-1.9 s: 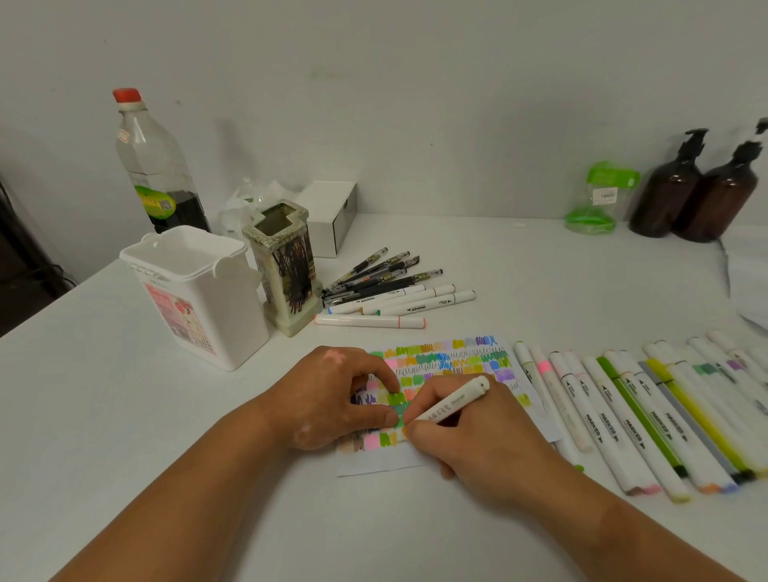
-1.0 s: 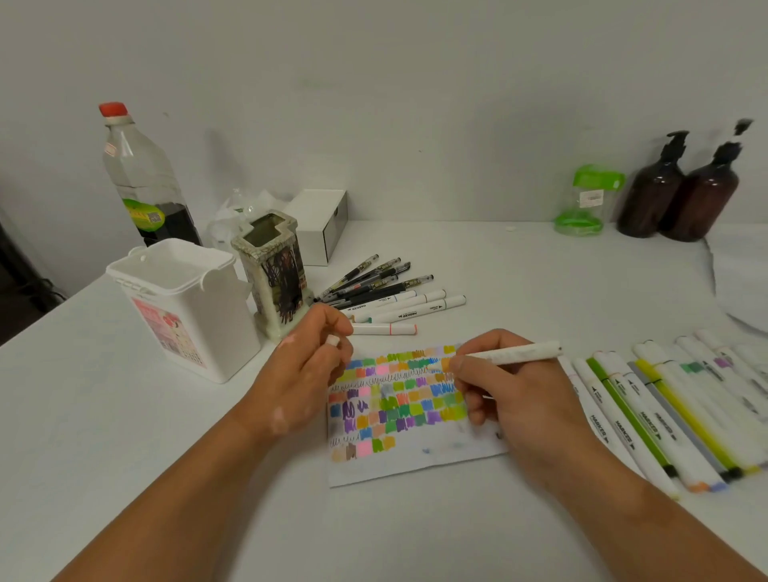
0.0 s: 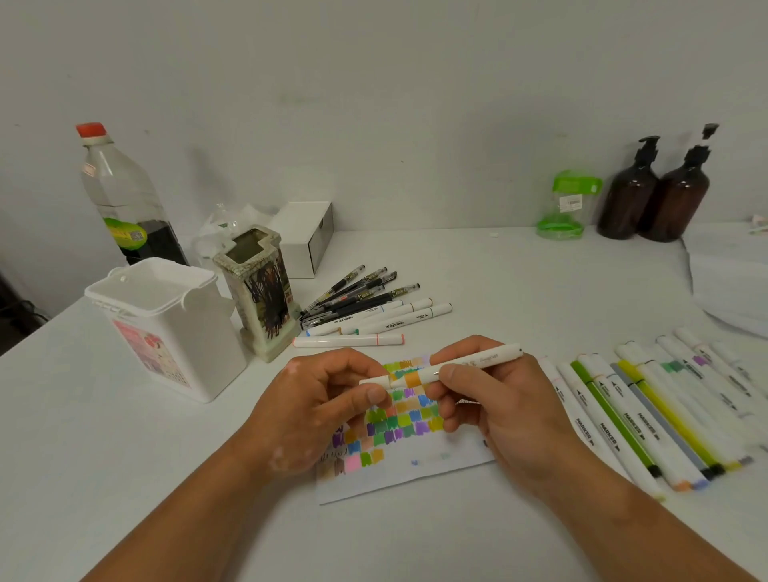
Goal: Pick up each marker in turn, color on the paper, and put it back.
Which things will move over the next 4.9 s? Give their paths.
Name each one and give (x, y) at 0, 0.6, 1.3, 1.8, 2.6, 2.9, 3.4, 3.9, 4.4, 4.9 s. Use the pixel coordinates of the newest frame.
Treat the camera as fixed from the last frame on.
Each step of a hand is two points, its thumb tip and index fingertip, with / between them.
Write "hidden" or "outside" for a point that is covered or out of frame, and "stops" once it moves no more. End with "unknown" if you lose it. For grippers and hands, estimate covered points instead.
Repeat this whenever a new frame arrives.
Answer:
white marker with yellow-orange tip: (463, 365) (435, 370) (472, 423) (522, 407) hidden hidden hidden hidden hidden hidden
white marker with coral ends: (349, 341) (349, 341) (349, 341) (349, 341) (362, 342) (425, 310) (453, 362) (440, 372) (449, 380) (453, 411)
left hand: (382, 391)/(389, 377) (378, 383)/(388, 376) (382, 407)/(381, 381) (367, 414)/(363, 386) (371, 416)/(365, 389) (379, 418)/(372, 394) (410, 406)/(420, 376) (401, 390)/(428, 378) (415, 394)/(434, 383) (389, 431)/(382, 402)
right hand: (441, 371)/(429, 367) (425, 372)/(412, 366) (443, 401)/(452, 395) (498, 375)/(510, 370) (401, 343)/(379, 323) (431, 359)/(413, 327) (427, 382)/(413, 366) (425, 375)/(416, 373) (414, 396)/(416, 385) (403, 441)/(401, 442)

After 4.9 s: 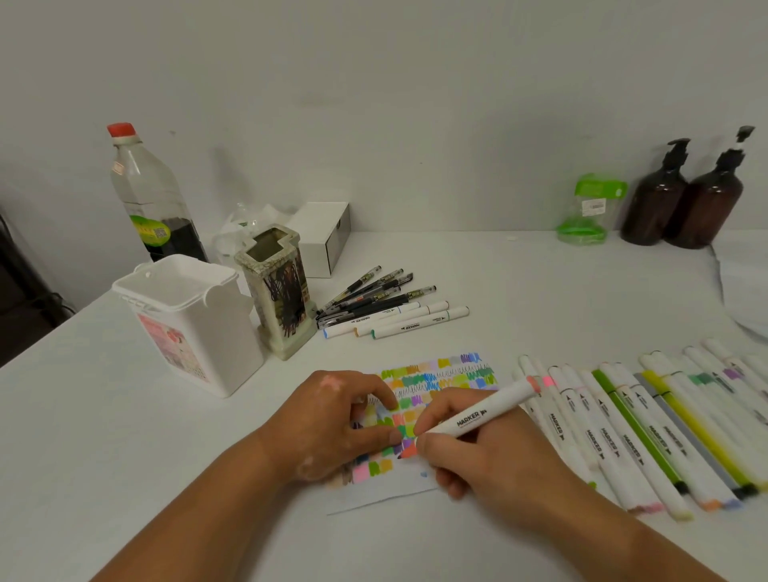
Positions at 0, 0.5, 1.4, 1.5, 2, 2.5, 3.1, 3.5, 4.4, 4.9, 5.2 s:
white marker with coral ends: (473, 416) (459, 427) (464, 422) (467, 419) (524, 372) (531, 368) (484, 383) (474, 383) (546, 437) (528, 436) (528, 436)
left hand: (404, 434)/(397, 404) (404, 439)/(400, 403) (406, 439)/(401, 401) (406, 438)/(400, 400) (353, 351)/(369, 355) (399, 395)/(404, 383) (411, 398)/(425, 388) (400, 386)/(417, 377) (392, 426)/(387, 391) stops
right hand: (419, 444)/(417, 445) (406, 452)/(410, 448) (416, 446)/(417, 449) (420, 440)/(422, 446) (457, 377)/(466, 385) (471, 371)/(475, 376) (437, 388)/(442, 387) (461, 370)/(439, 376) (508, 386)/(526, 368) (448, 318)/(433, 308) (442, 327)/(431, 320)

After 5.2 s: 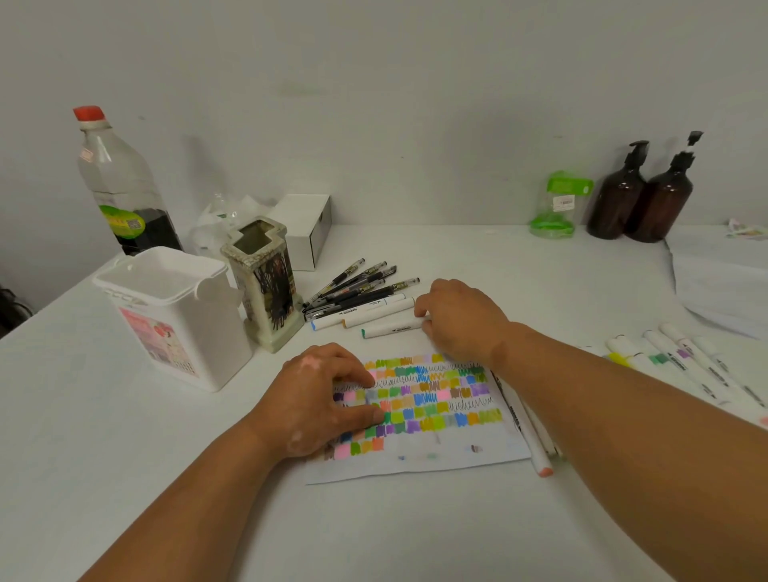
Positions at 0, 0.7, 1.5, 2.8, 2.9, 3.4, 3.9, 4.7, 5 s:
white marker with teal-green ends: (406, 323) (448, 346) (450, 365) (447, 394) (447, 390) (448, 387) (501, 353) (481, 355) (455, 364)
left hand: (387, 411)/(376, 382) (397, 390)/(396, 343) (408, 377)/(414, 383) (388, 409)/(382, 387) (389, 409)/(383, 387) (388, 408)/(382, 386) (356, 359)/(372, 352) (383, 383)/(388, 358) (390, 385)/(401, 361)
right hand: (427, 317)/(416, 311) (426, 350)/(421, 350) (408, 367)/(417, 368) (397, 423)/(397, 422) (398, 417)/(399, 419) (401, 415)/(404, 416) (439, 360)/(447, 364) (439, 360)/(436, 355) (420, 367)/(419, 362)

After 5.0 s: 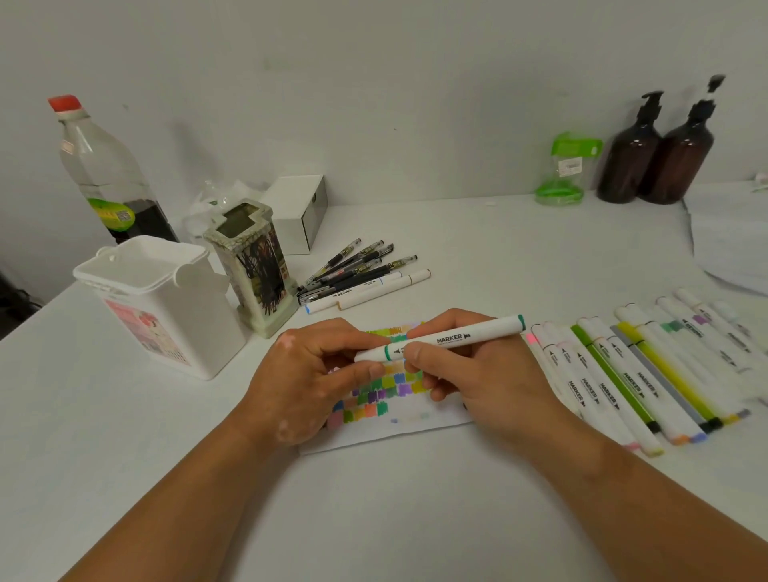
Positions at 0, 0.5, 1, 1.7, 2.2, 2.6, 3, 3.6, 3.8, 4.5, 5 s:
white marker with teal-green ends: (442, 341) (428, 345) (488, 387) (511, 382) (509, 391) (509, 391) (509, 391) hidden hidden hidden hidden
white marker with brown ends: (384, 289) (384, 289) (384, 289) (384, 289) (384, 289) (383, 296) (437, 269) (463, 332) (444, 346) (455, 345) (455, 364)
left hand: (380, 366)/(391, 340) (370, 353)/(386, 330) (372, 370)/(378, 337) (358, 375)/(356, 341) (361, 375)/(358, 343) (362, 375)/(358, 343) (364, 377)/(359, 345) (384, 362)/(388, 339) (401, 367)/(413, 351) (401, 363)/(412, 356) (391, 396)/(375, 372)
right hand: (408, 345)/(408, 340) (453, 314)/(402, 334) (451, 360)/(455, 340) (479, 351)/(493, 333) (425, 280)/(413, 267) (424, 287)/(408, 273) (446, 305)/(447, 294) (428, 347)/(435, 338) (411, 360)/(418, 350) (405, 351)/(420, 350) (405, 395)/(406, 396)

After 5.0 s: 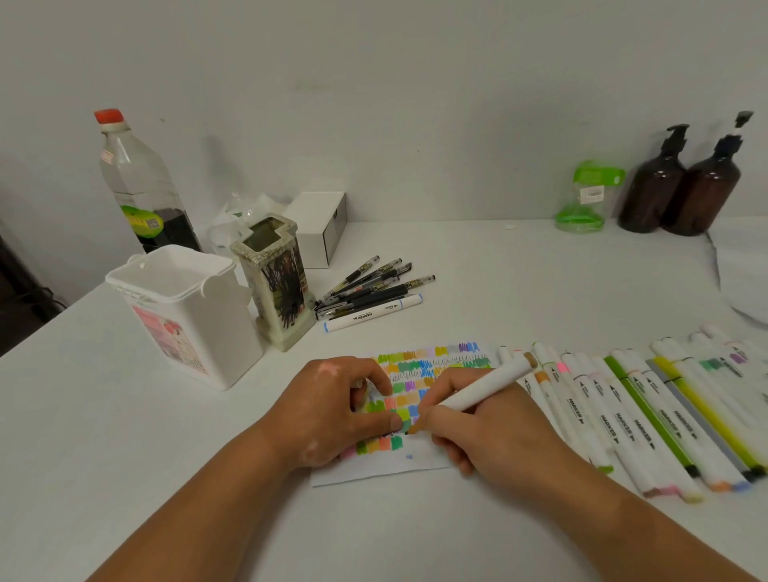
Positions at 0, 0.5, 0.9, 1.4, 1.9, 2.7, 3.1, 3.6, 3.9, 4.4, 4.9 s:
white marker with brown ends: (475, 391) (469, 397) (473, 394) (505, 372) (524, 353) (473, 368) (461, 370) (452, 431) (516, 413) (520, 426) (520, 426)
left hand: (407, 419)/(392, 393) (406, 419)/(391, 392) (405, 419)/(390, 390) (386, 374)/(386, 361) (381, 359)/(384, 344) (412, 393)/(429, 370) (402, 386)/(416, 364) (406, 390)/(414, 344) (400, 399)/(394, 365) (384, 397)/(380, 368) (387, 398)/(382, 371)
right hand: (422, 419)/(424, 421) (420, 421)/(420, 423) (422, 415)/(427, 424) (438, 388)/(446, 394) (475, 358)/(472, 357) (442, 374)/(441, 371) (436, 369)/(432, 364) (417, 408)/(428, 394) (488, 384)/(497, 374) (477, 353)/(484, 351) (407, 306)/(390, 299)

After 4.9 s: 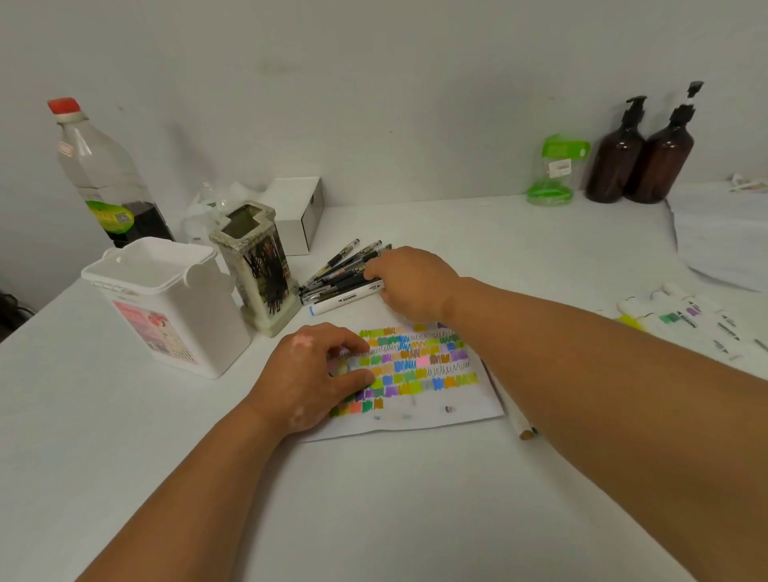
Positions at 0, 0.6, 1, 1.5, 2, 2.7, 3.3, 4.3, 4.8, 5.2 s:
white marker with blue ends: (354, 296) (385, 278) (460, 314) (437, 334) (444, 336) (460, 344) (444, 363) (450, 357) (495, 313) (497, 307)
left hand: (377, 373)/(370, 348) (381, 376)/(376, 350) (376, 348)/(384, 339) (394, 349)/(415, 338) (410, 352)/(421, 346) (389, 382)/(382, 370) (387, 385)/(376, 364) (387, 383)/(375, 356) (363, 334)/(365, 312) (381, 348)/(386, 336)
right hand: (390, 285)/(373, 279) (404, 281)/(402, 279) (425, 337)/(426, 329) (414, 333)/(413, 330) (407, 346)/(411, 339) (417, 359)/(410, 367) (398, 386)/(402, 388) (406, 379)/(413, 384) (438, 322)/(444, 322) (458, 314)/(456, 316)

